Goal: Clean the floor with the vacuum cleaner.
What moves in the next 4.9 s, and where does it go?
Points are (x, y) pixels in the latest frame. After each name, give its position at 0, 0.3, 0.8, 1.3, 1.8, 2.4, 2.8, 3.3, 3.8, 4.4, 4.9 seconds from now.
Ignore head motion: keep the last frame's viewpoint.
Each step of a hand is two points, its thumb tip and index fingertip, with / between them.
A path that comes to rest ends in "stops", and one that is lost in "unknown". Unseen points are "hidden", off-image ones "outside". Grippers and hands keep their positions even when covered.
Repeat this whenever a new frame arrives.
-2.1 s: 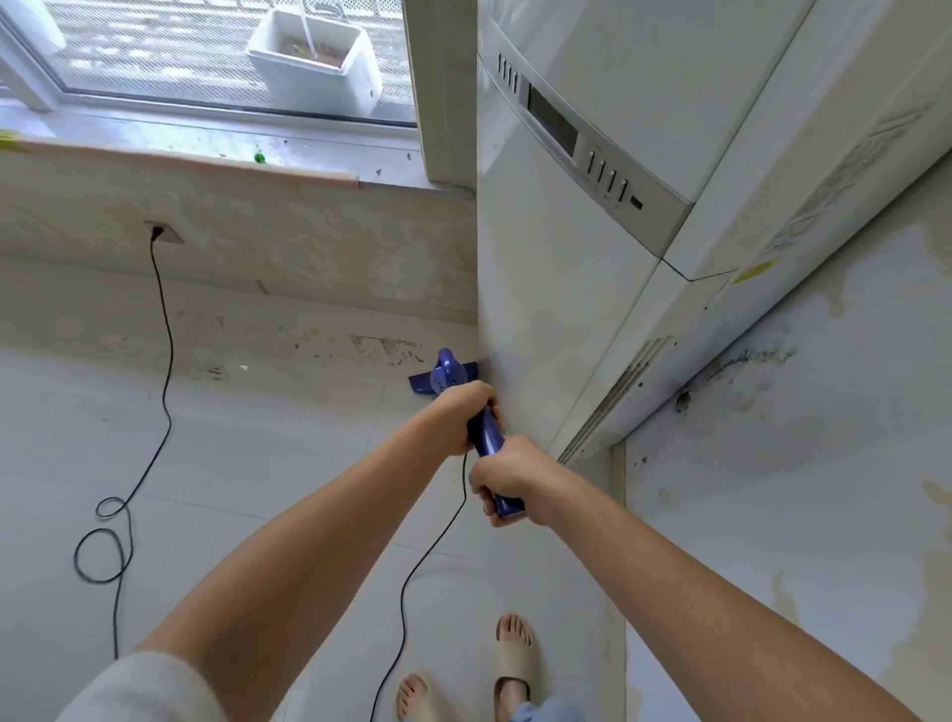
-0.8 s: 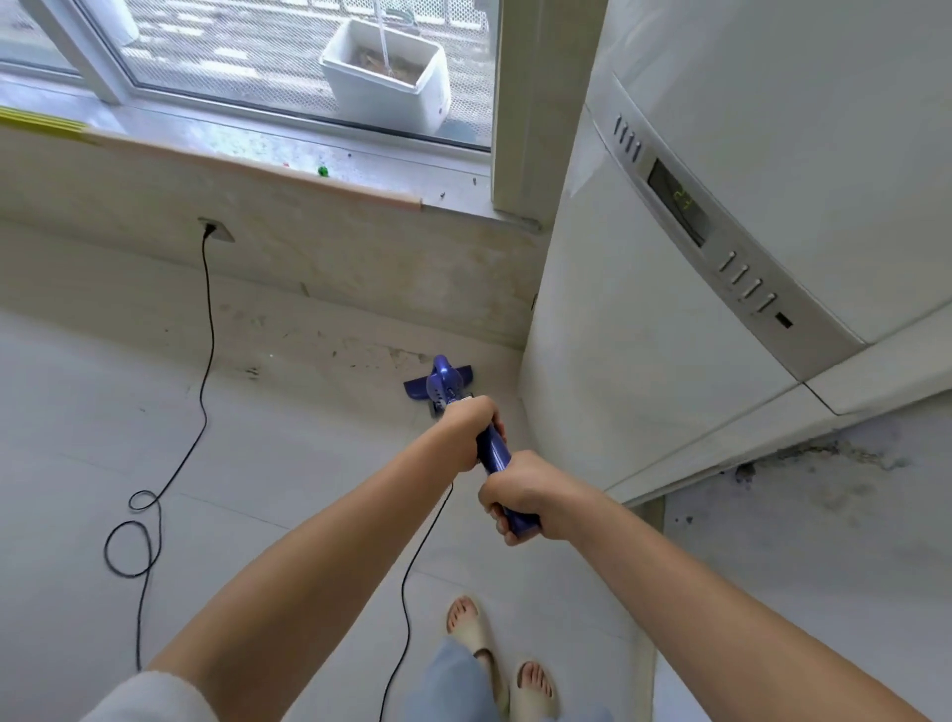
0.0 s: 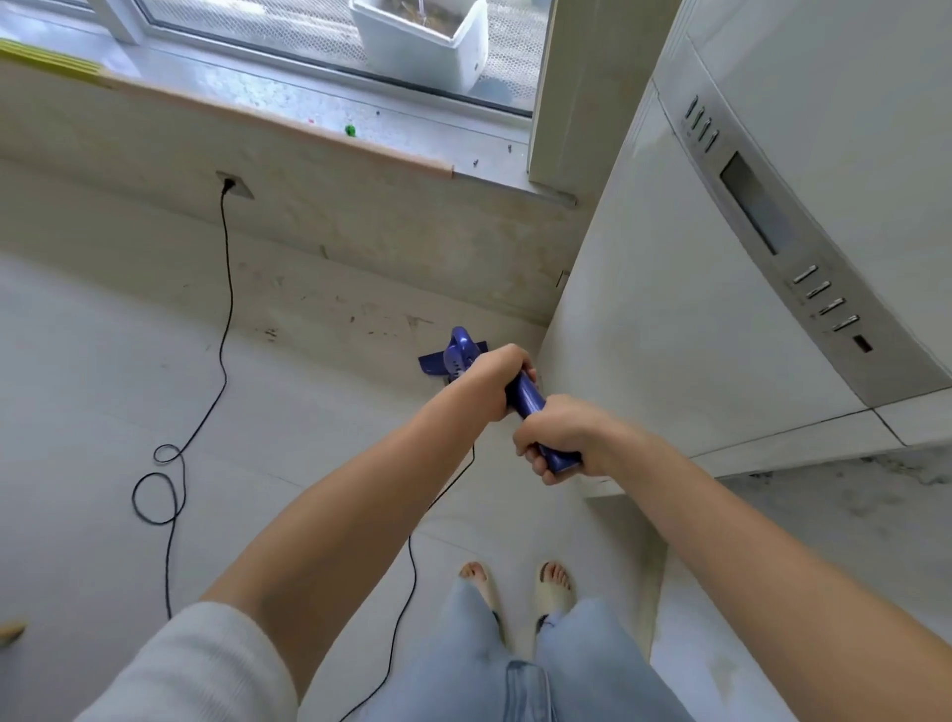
blue corded stick vacuum cleaner: (524, 395) (518, 405) (536, 418) (549, 416) (527, 418) (543, 441) (513, 456) (487, 471) (476, 448) (474, 471) (453, 493)
left hand: (528, 374)/(527, 374) (517, 375)/(521, 369) (539, 391)/(538, 390) (547, 391)/(545, 390) (522, 393)/(525, 388) (527, 419)/(536, 418) (507, 428)/(503, 430) (477, 437)/(473, 435) (472, 417)/(471, 418) (455, 441)/(462, 441) (447, 461)/(446, 465)
right hand: (524, 450)/(522, 438) (512, 456)/(514, 437) (535, 478)/(527, 457) (555, 475)/(547, 450) (532, 468)/(528, 448) (566, 508)/(560, 494) (534, 525)/(519, 501) (505, 531)/(494, 506) (495, 508)/(488, 487) (502, 529)/(492, 513) (486, 559)/(476, 541)

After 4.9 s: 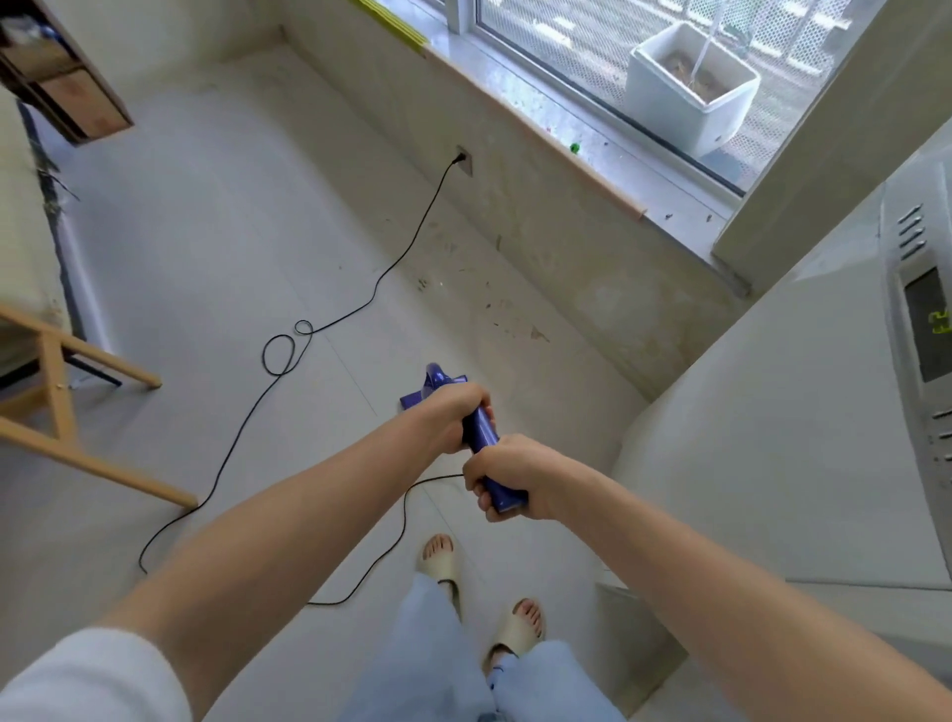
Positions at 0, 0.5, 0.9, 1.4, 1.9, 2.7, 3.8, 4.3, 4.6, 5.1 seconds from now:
blue corded stick vacuum cleaner: (479, 429) (426, 389) (418, 358) (392, 337) (406, 340) (428, 424) (417, 289) (450, 312) (476, 342) (501, 374)
left hand: (489, 410)/(487, 411) (435, 366)/(432, 365) (431, 340)/(427, 343) (400, 315)/(393, 313) (419, 327)/(412, 324) (454, 409)/(447, 403) (431, 275)/(427, 271) (464, 299)/(457, 297) (492, 330)/(484, 325) (526, 362)/(516, 362)
right hand: (472, 486)/(473, 469) (417, 429)/(420, 414) (402, 398)/(408, 381) (380, 371)/(387, 359) (398, 378)/(400, 361) (396, 478)/(408, 452) (397, 316)/(409, 306) (439, 338)/(446, 327) (457, 371)/(471, 357) (475, 412)/(488, 398)

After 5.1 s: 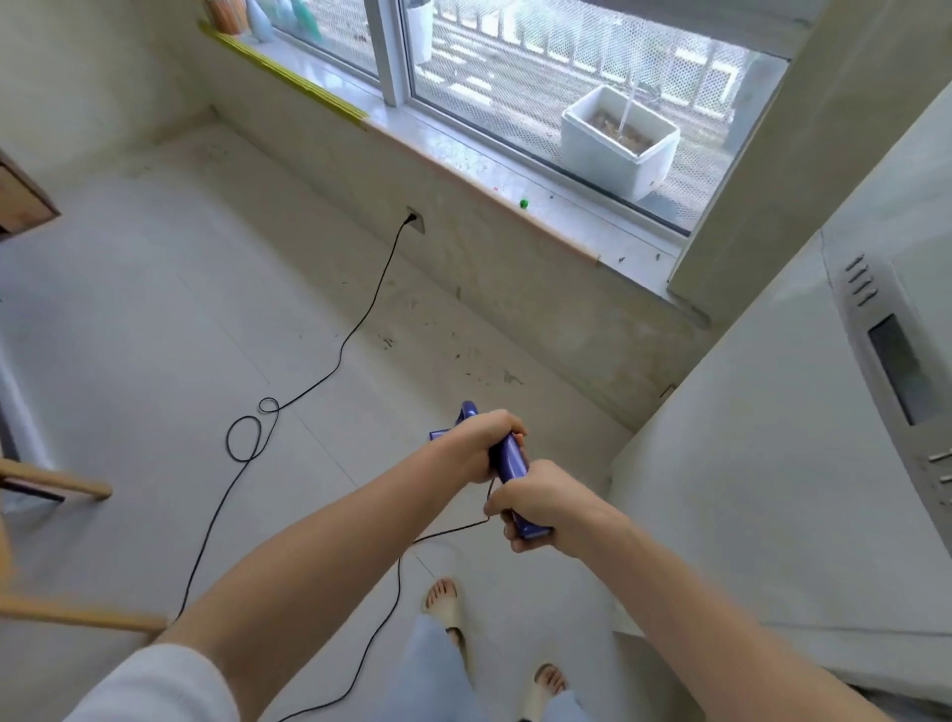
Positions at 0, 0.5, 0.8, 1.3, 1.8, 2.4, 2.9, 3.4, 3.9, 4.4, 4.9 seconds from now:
blue corded stick vacuum cleaner: (507, 459) (468, 399) (462, 374) (460, 374) (510, 392) (497, 418) (487, 397) (519, 392) (513, 385) (555, 379) (511, 400)
left hand: (527, 438)/(517, 440) (484, 382)/(479, 380) (475, 357)/(468, 354) (473, 352)/(452, 352) (517, 379)/(512, 376) (519, 415)/(514, 404) (505, 385)/(504, 380) (530, 377)/(526, 368) (526, 370)/(521, 362) (559, 367)/(556, 362) (518, 381)/(515, 377)
right hand: (491, 511)/(499, 489) (446, 436)/(462, 417) (443, 404)/(452, 388) (443, 399)/(451, 385) (500, 425)/(506, 410) (469, 451)/(484, 435) (459, 427)/(475, 409) (499, 424)/(507, 406) (495, 416)/(500, 399) (539, 415)/(545, 400) (496, 429)/(504, 412)

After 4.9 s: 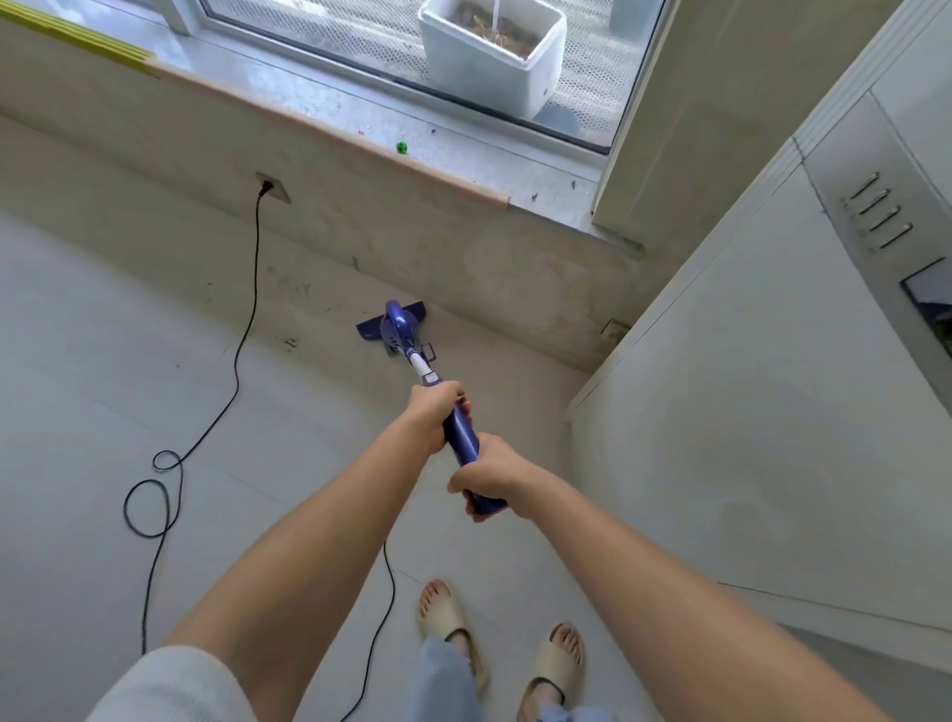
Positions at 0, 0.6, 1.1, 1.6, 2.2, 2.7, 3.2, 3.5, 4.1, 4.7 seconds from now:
blue corded stick vacuum cleaner: (461, 433) (554, 431) (483, 444) (505, 467) (410, 414) (372, 404) (329, 403) (312, 352) (295, 248) (299, 257)
left hand: (461, 400)/(456, 394) (542, 403)/(547, 410) (481, 408)/(472, 400) (505, 429)/(500, 433) (398, 386)/(404, 376) (369, 379)/(370, 378) (334, 378)/(326, 376) (312, 326)/(303, 327) (289, 235)/(283, 238) (298, 246)/(291, 242)
right hand: (455, 487)/(457, 458) (581, 511)/(583, 484) (497, 509)/(493, 479) (517, 546)/(514, 517) (407, 482)/(404, 454) (375, 469)/(371, 444) (328, 463)/(322, 438) (315, 395)/(312, 369) (309, 272)/(303, 247) (317, 285)/(309, 263)

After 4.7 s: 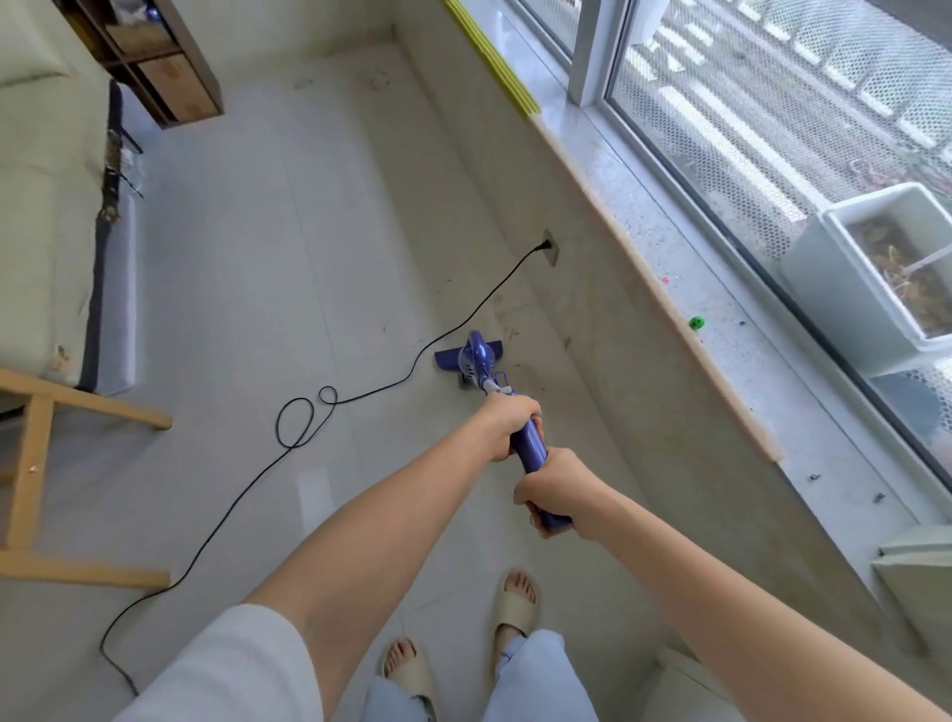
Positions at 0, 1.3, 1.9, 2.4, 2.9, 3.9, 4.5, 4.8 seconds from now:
blue corded stick vacuum cleaner: (528, 445) (461, 410) (526, 386) (531, 406) (501, 458) (450, 552) (494, 482) (504, 486)
left hand: (534, 418)/(531, 416) (490, 388)/(485, 388) (544, 361)/(531, 353) (543, 385)/(538, 380) (521, 437)/(514, 437) (489, 530)/(482, 527) (523, 462)/(520, 451) (526, 463)/(529, 455)
right hand: (524, 497)/(532, 476) (430, 456)/(439, 440) (519, 421)/(523, 406) (525, 449)/(530, 434) (482, 515)/(489, 501) (392, 611)/(408, 584) (455, 528)/(471, 506) (467, 534)/(486, 516)

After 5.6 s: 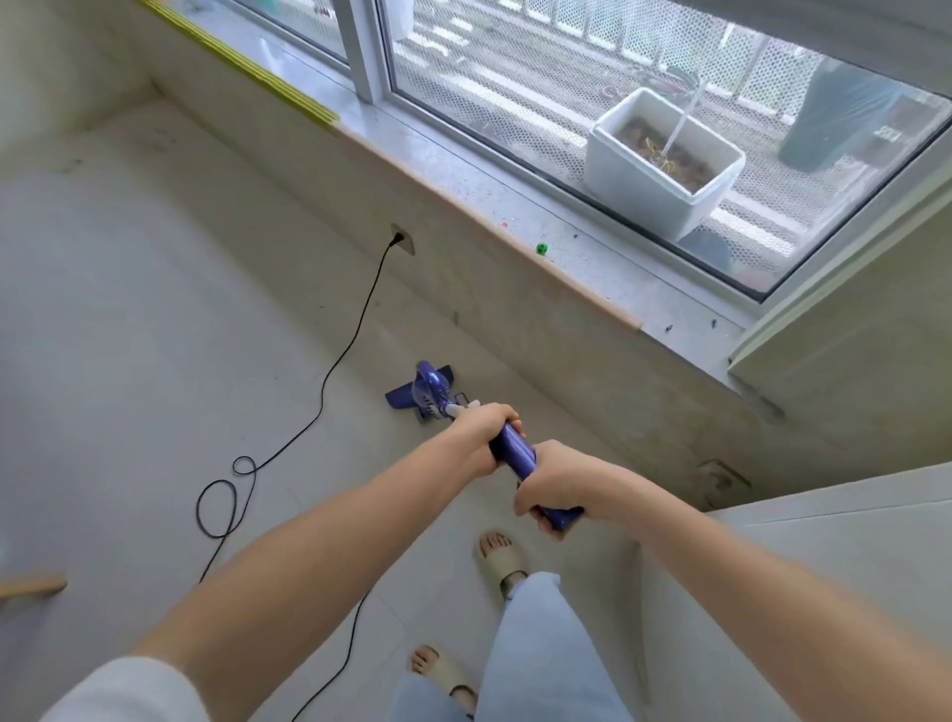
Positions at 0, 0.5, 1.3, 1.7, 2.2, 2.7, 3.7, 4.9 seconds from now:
blue corded stick vacuum cleaner: (513, 448) (472, 369) (435, 335) (450, 340) (433, 331) (433, 371) (434, 442) (284, 393)
left hand: (514, 425)/(507, 417) (473, 353)/(470, 345) (437, 313)/(425, 309) (447, 321)/(438, 312) (433, 311)/(422, 306) (435, 348)/(430, 340) (434, 416)/(419, 407) (279, 361)/(274, 362)
right hand: (520, 508)/(524, 482) (485, 408)/(486, 392) (437, 368)/(441, 353) (458, 369)/(455, 355) (444, 358)/(443, 346) (440, 404)/(440, 390) (439, 497)/(442, 469) (303, 439)/(295, 416)

